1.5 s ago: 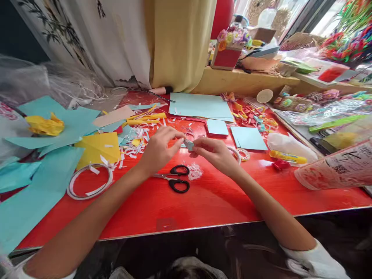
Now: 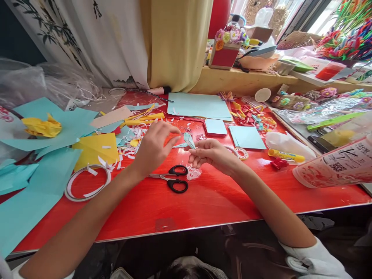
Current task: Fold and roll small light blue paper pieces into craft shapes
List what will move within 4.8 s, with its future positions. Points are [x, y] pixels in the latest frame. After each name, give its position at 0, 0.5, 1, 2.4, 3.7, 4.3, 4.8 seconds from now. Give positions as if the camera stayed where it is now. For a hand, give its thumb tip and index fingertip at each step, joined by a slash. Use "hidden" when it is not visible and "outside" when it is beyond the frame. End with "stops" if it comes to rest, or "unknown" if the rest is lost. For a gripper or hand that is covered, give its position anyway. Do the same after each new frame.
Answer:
left hand: [180, 138]/[182, 135] [180, 151]/[185, 149] [184, 149]/[185, 147] [186, 149]/[183, 147] [175, 149]/[191, 145] [174, 150]/[190, 143] [181, 139]/[180, 144]
right hand: [190, 152]/[189, 154] [191, 157]/[187, 155] [189, 156]/[187, 155] [186, 157]/[184, 153] [194, 149]/[188, 141] [198, 145]/[191, 144] [191, 153]/[180, 144]

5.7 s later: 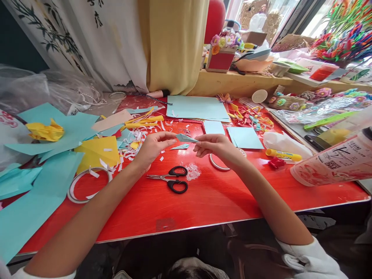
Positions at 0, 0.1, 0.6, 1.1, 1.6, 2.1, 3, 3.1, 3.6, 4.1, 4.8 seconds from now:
small folded light blue paper piece: [185, 139] [186, 139] [180, 154] stops
light blue paper square: [214, 127] [214, 127] [214, 127] [214, 127] [214, 127] [216, 124] [182, 151] [183, 152] [183, 161] [186, 174] [189, 199]
left hand: [178, 140]/[178, 138] [178, 139]/[179, 139] [172, 152]/[170, 157] [167, 146]/[167, 149] [171, 136]/[163, 125] [168, 139]/[162, 131] [177, 137]/[180, 133] [178, 137]/[181, 137] [180, 142]/[180, 148] [185, 154]/[182, 160] [184, 180]/[178, 182]
right hand: [198, 143]/[193, 145] [198, 144]/[193, 144] [202, 137]/[199, 133] [217, 125]/[213, 126] [251, 126]/[248, 124] [218, 132]/[213, 130] [188, 139]/[184, 144] [187, 141]/[183, 147] [186, 147]/[184, 154] [184, 163]/[191, 165] [188, 185]/[194, 185]

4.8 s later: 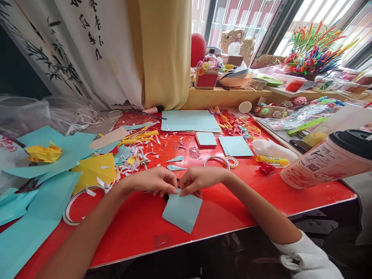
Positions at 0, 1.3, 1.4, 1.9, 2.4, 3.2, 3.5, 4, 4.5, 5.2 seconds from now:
light blue paper square: [183, 211] [184, 208] [184, 205] [181, 195] [183, 189] [179, 183] [179, 179] [177, 179] [177, 177] [175, 177]
left hand: [179, 192]/[174, 195] [178, 193]/[172, 191] [179, 192]/[172, 190] [176, 181]/[168, 183] [178, 177]/[172, 180] [176, 172]/[171, 174] stops
right hand: [183, 198]/[189, 198] [176, 191]/[174, 195] [175, 188]/[175, 193] [175, 178]/[183, 184] [177, 174]/[180, 177] [177, 169]/[178, 170] [177, 166]/[177, 168] stops

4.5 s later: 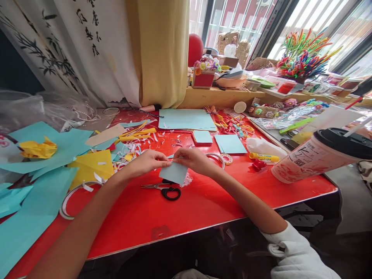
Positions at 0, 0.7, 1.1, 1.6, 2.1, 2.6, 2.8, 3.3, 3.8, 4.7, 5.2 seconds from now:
light blue paper square: [174, 172] [172, 172] [171, 171] [171, 171] [171, 170] [172, 171] [172, 170] [172, 169] [172, 166] stops
left hand: [172, 163]/[170, 167] [172, 165]/[169, 169] [172, 164]/[168, 168] [172, 166]/[168, 171] [173, 166]/[169, 169] [173, 167]/[170, 170] [173, 167]/[166, 174] [171, 165]/[169, 170] [170, 165]/[168, 169] stops

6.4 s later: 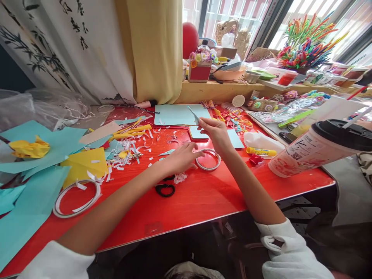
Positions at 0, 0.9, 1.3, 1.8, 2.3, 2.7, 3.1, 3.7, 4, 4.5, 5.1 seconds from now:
light blue paper square: [195, 116] [190, 115] [187, 115] [181, 121] [182, 119] [170, 131] [176, 126] [194, 136] [195, 155] stops
thin white tape roll: [208, 159] [185, 147] [184, 146] [185, 146] [187, 146] [179, 149] [178, 147] [176, 140] [172, 139] [179, 142] [173, 143]
left hand: [196, 165]/[202, 160] [182, 151]/[184, 148] [184, 152]/[185, 150] [182, 152]/[184, 152] [188, 159]/[187, 160] [176, 145]/[169, 162] [178, 144]/[182, 143] [175, 145]/[177, 152] [170, 142]/[173, 148] [174, 145]/[179, 141] [172, 145]/[174, 143]
right hand: [201, 121]/[196, 120] [196, 124]/[189, 128] [195, 127]/[189, 125] [190, 130]/[185, 127] [193, 128]/[188, 123] [186, 138]/[178, 134] [188, 134]/[180, 130] [198, 135]/[196, 139] [200, 156]/[195, 151] [182, 145]/[178, 142] [177, 146]/[172, 143]

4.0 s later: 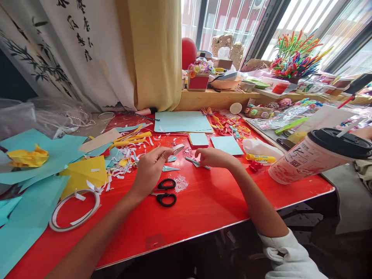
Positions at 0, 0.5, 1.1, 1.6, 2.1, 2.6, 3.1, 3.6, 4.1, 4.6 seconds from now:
light blue paper square: [196, 163] [197, 163] [197, 163] [197, 163] [197, 163] [197, 163] [197, 163] [197, 163] [197, 163] [191, 155]
thin white tape roll: [175, 150] [181, 152] [176, 154] [175, 157] [193, 149] [221, 148] stops
left hand: [172, 151]/[174, 156] [175, 154]/[180, 150] [173, 154]/[175, 152] [175, 155]/[175, 155] [172, 167]/[181, 165] [178, 159]/[182, 156] [183, 161]/[185, 161] [179, 156]/[177, 155] [177, 152]/[176, 157] [178, 156]/[177, 154]
right hand: [201, 164]/[196, 159] [183, 154]/[179, 151] [179, 155]/[174, 152] [180, 154]/[175, 157] [193, 142]/[186, 145] [214, 136]/[216, 123] [184, 148]/[186, 137] [179, 153]/[189, 162] [183, 150]/[194, 160] [199, 160]/[197, 161]

